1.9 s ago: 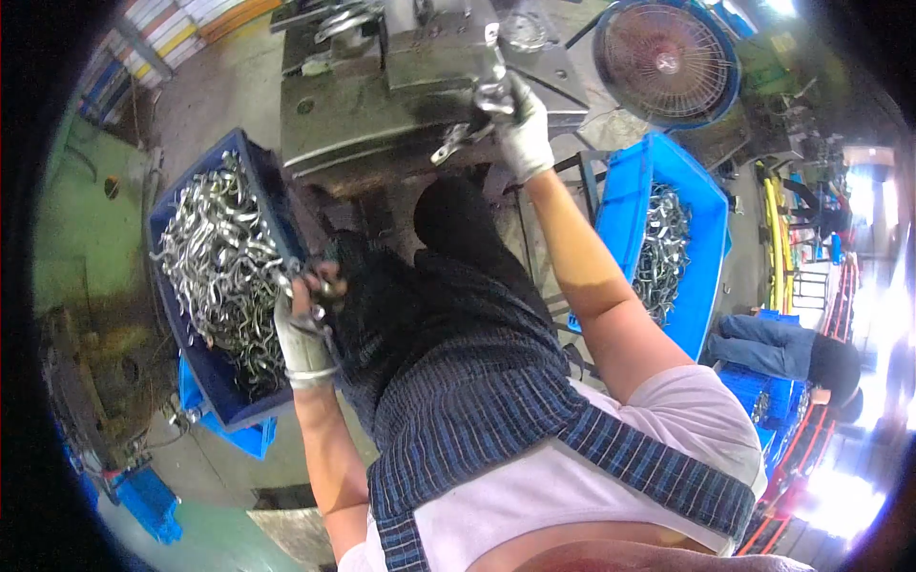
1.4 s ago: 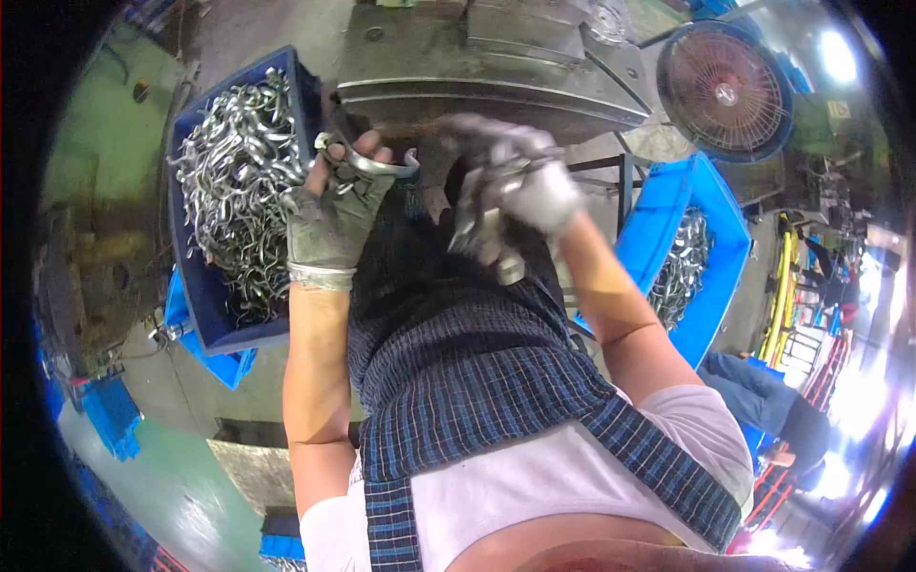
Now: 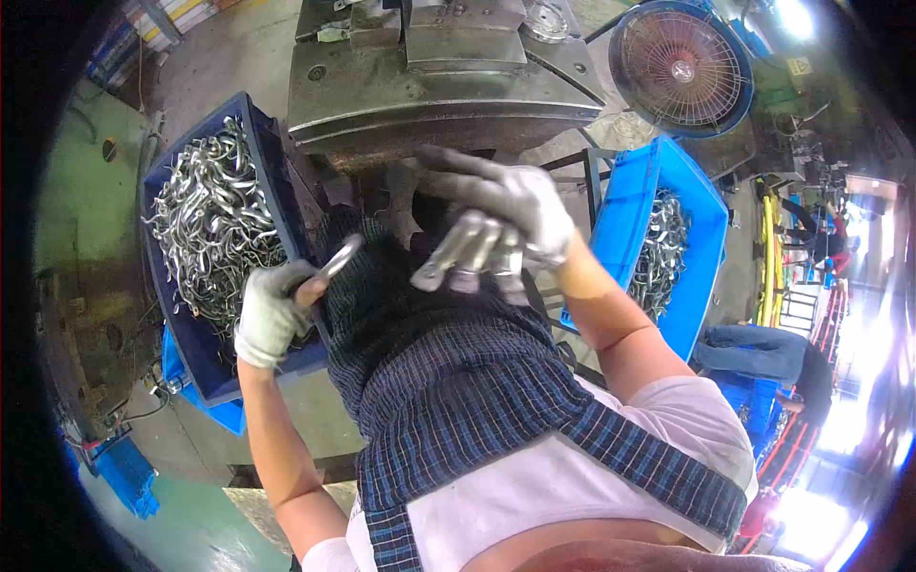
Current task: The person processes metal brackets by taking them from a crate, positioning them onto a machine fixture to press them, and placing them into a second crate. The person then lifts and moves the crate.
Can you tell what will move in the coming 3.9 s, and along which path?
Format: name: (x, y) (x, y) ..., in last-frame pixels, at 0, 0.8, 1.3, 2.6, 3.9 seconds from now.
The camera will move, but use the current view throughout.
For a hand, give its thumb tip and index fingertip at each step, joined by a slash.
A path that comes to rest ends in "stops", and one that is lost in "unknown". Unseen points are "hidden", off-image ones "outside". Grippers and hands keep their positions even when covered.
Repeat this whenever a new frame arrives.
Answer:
bunch of metal brackets: (469, 255) (494, 102) (648, 123) hidden hidden
curved metal bracket: (335, 263) (519, 44) hidden hidden hidden
left hand: (329, 279)/(318, 285) (295, 314)/(268, 297) (302, 326)/(302, 326) (271, 297)/(272, 316) (237, 327)/(250, 318)
right hand: (468, 230)/(436, 179) (525, 73)/(513, 63) (638, 119)/(642, 104) (532, 111)/(513, 117) (517, 81)/(494, 98)

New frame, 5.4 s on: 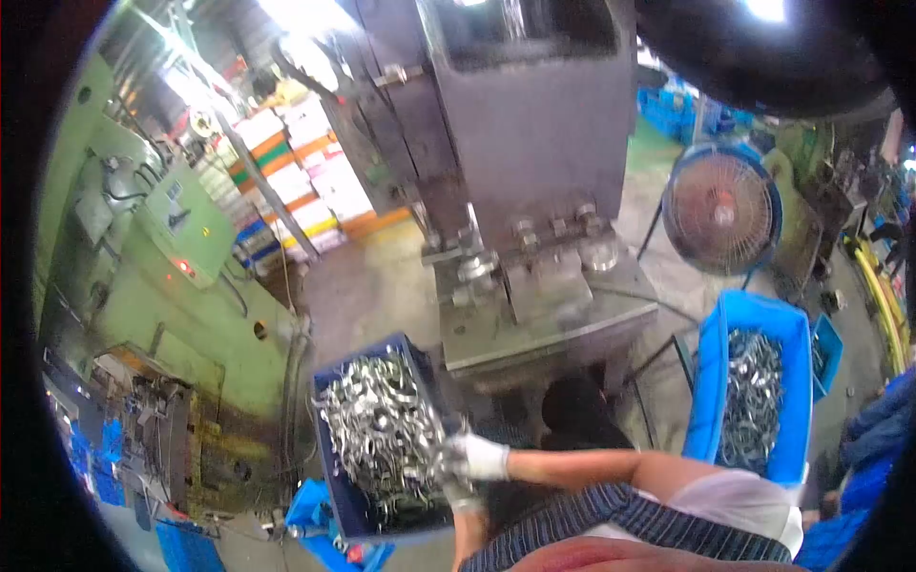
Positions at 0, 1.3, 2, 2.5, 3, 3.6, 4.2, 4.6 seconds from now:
bunch of metal brackets: (441, 460) (486, 425) (512, 461) (484, 440) (480, 405) (497, 419) (497, 434) (499, 431)
bunch of metal brackets: hidden (580, 313) (556, 430) (576, 305) (580, 310) (557, 392) (585, 323) (588, 332)
left hand: (451, 454)/(465, 443) (465, 427)/(473, 427) (501, 446)/(518, 449) (467, 443)/(477, 432) (458, 409)/(472, 398) (495, 410)/(497, 398) (502, 437)/(481, 411) (491, 428)/(496, 418)
right hand: (445, 466)/(431, 455) (584, 326)/(579, 311) (576, 421)/(559, 408) (580, 315)/(580, 305) (585, 320)/(584, 305) (556, 392)/(547, 378) (588, 310)/(581, 297) (590, 325)/(583, 315)

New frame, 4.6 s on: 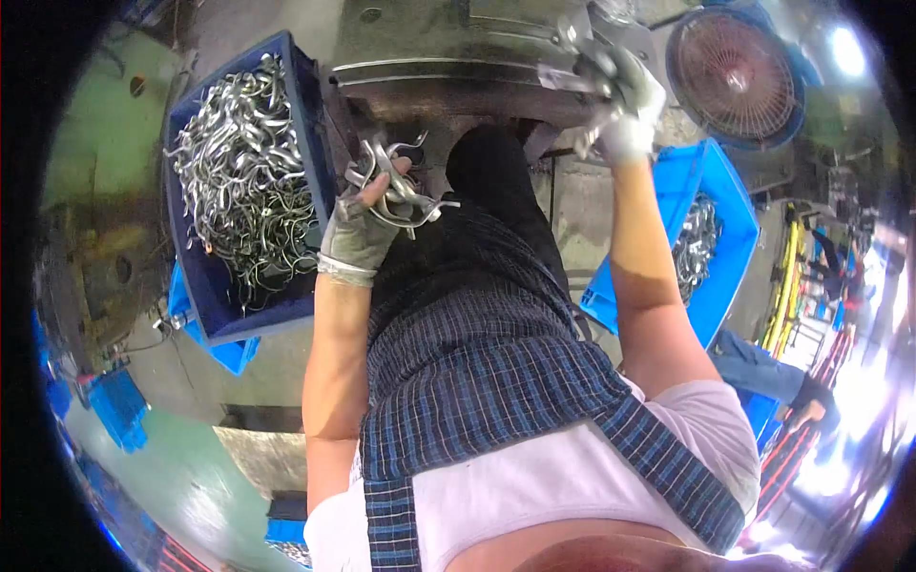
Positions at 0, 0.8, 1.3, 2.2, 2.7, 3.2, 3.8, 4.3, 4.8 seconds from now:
bunch of metal brackets: (396, 186) (388, 213) (381, 193) (406, 173) (349, 203) (378, 216) (406, 224) (392, 202) (361, 170)
bunch of metal brackets: (587, 79) (571, 95) (578, 60) (477, 177) (577, 58) (583, 76) (713, 224) hidden hidden
bunch of metal brackets: hidden hidden hidden hidden hidden hidden hidden (608, 80) (583, 36)
left hand: (384, 179)/(395, 162) (373, 199)/(391, 197) (369, 199)/(382, 192) (420, 176)/(428, 169) (357, 214)/(367, 221) (349, 210)/(359, 201) (392, 203)/(399, 204) (374, 179)/(399, 176) (380, 192)/(373, 187)
right hand: (598, 71)/(596, 51) (567, 85)/(571, 66) (582, 48)/(587, 26) (467, 166)/(454, 152) (577, 59)/(579, 33) (603, 72)/(611, 44) (702, 244)/(713, 230) (600, 89)/(595, 81) (573, 45)/(581, 30)

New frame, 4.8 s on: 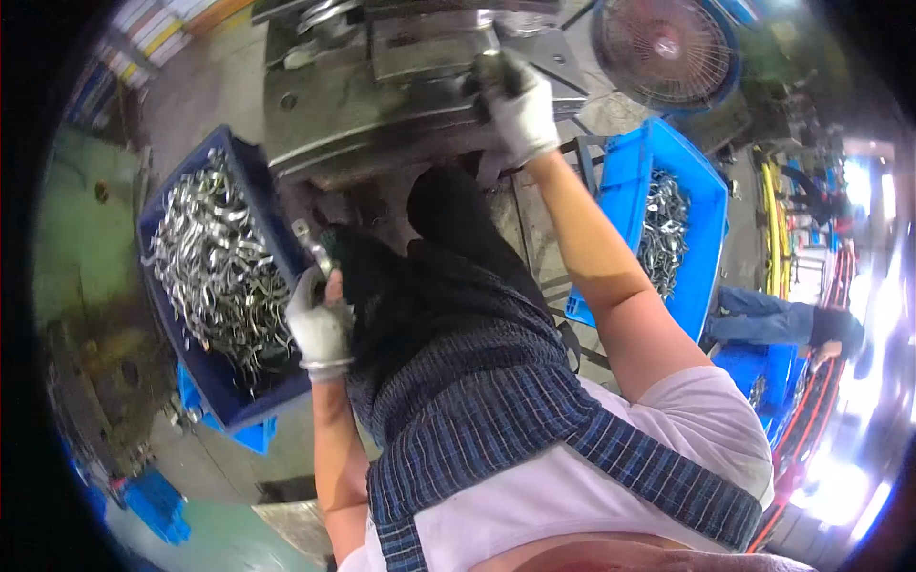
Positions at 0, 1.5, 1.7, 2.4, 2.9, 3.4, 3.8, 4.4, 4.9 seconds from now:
bunch of metal brackets: (487, 64) (506, 71) (497, 68) (552, 169) (375, 265) (329, 336) (489, 122) (482, 92) (684, 208)
bunch of metal brackets: hidden hidden hidden (298, 320) (261, 345) (259, 322) (275, 331) (282, 323) (289, 315)
left hand: (338, 271)/(332, 267) (279, 300)/(265, 275) (286, 309)/(265, 278) (298, 329)/(289, 322) (264, 353)/(269, 343) (249, 334)/(259, 325) (268, 337)/(277, 339) (265, 317)/(279, 310) (276, 321)/(284, 304)
right hand: (479, 77)/(483, 59) (502, 88)/(513, 63) (505, 81)/(505, 66) (566, 144)/(537, 162) (367, 255)/(354, 247) (326, 336)/(317, 330) (490, 121)/(485, 105) (476, 92)/(476, 68) (681, 193)/(694, 194)

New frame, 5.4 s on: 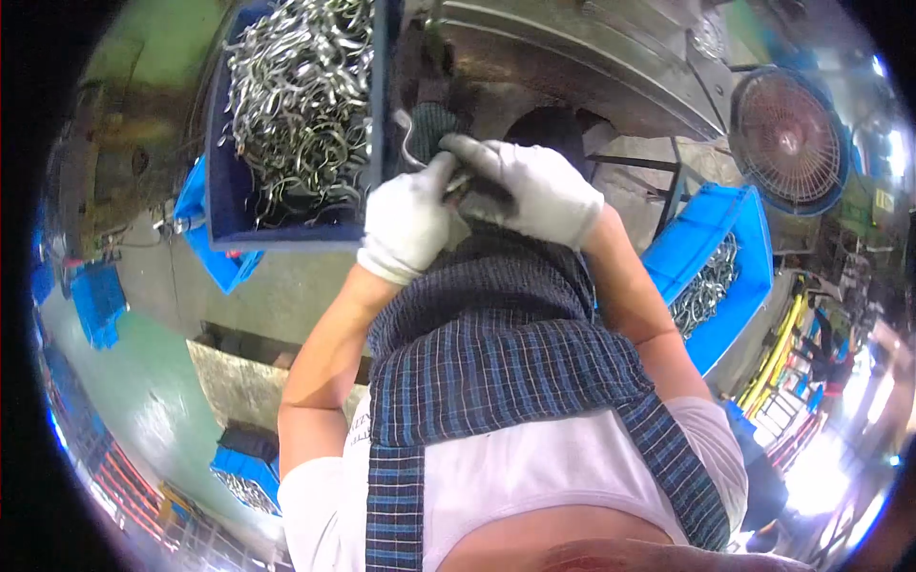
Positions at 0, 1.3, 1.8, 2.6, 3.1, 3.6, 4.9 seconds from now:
bunch of metal brackets: (437, 164) (442, 158) (463, 99) (621, 103) (633, 112) (671, 57) (663, 74)
left hand: (454, 191)/(453, 167) (428, 166)/(426, 178) (454, 120)/(454, 134) (364, 144)/(362, 125) (335, 139)/(338, 143) (326, 115)/(326, 116) (352, 169)/(358, 148)
right hand: (489, 197)/(475, 141) (679, 63)/(664, 69) (667, 61)/(660, 66) (630, 116)/(630, 89) (653, 116)/(646, 100) (667, 71)/(678, 53) (676, 72)/(681, 57)

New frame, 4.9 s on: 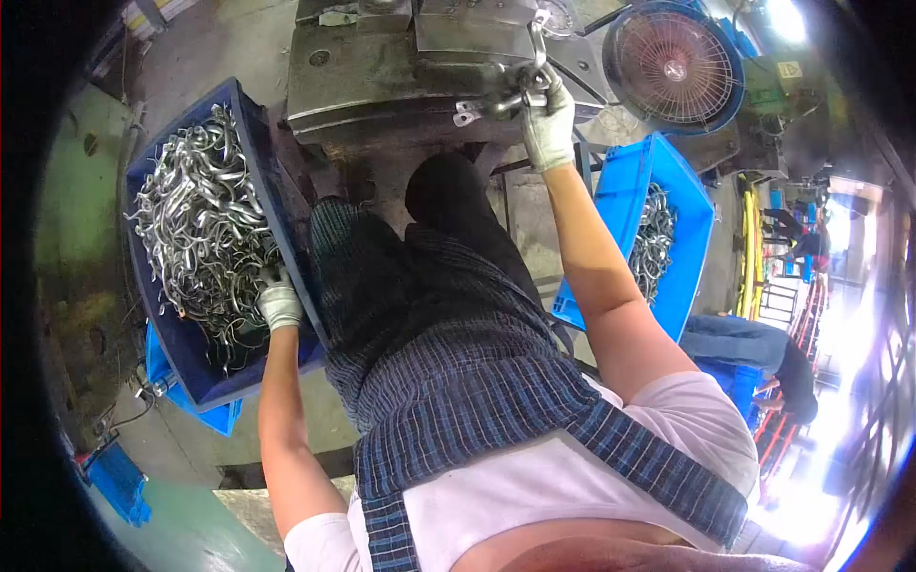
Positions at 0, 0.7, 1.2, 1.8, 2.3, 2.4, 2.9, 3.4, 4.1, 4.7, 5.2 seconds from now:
bunch of metal brackets: (515, 86) (617, 115) hidden hidden hidden hidden hidden hidden hidden hidden hidden
bunch of metal brackets: hidden hidden (259, 297) (231, 351) (278, 327) (289, 315) (381, 282) (306, 261) (336, 222) (327, 223) (302, 226)
curved metal bracket: hidden hidden hidden hidden (291, 302) (335, 290) (438, 294) (538, 62) (530, 47) (487, 126) (482, 95)
left hand: (283, 288)/(281, 267) (306, 295)/(293, 278) (270, 299)/(266, 303) (211, 371)/(231, 379) (246, 294)/(270, 296) (279, 275)/(299, 277) (408, 262)/(397, 262) (328, 269)/(317, 266) (318, 221)/(343, 212) (351, 237)/(358, 240) (327, 239)/(334, 238)
right hand: (526, 78)/(527, 60) (604, 117)/(606, 99) (656, 204)/(674, 187) (287, 330)/(257, 298) (337, 291)/(312, 256) (372, 286)/(353, 265) (482, 312)/(463, 298) (546, 75)/(530, 77) (512, 76)/(512, 66) (529, 113)/(523, 88) (517, 77)/(518, 57)

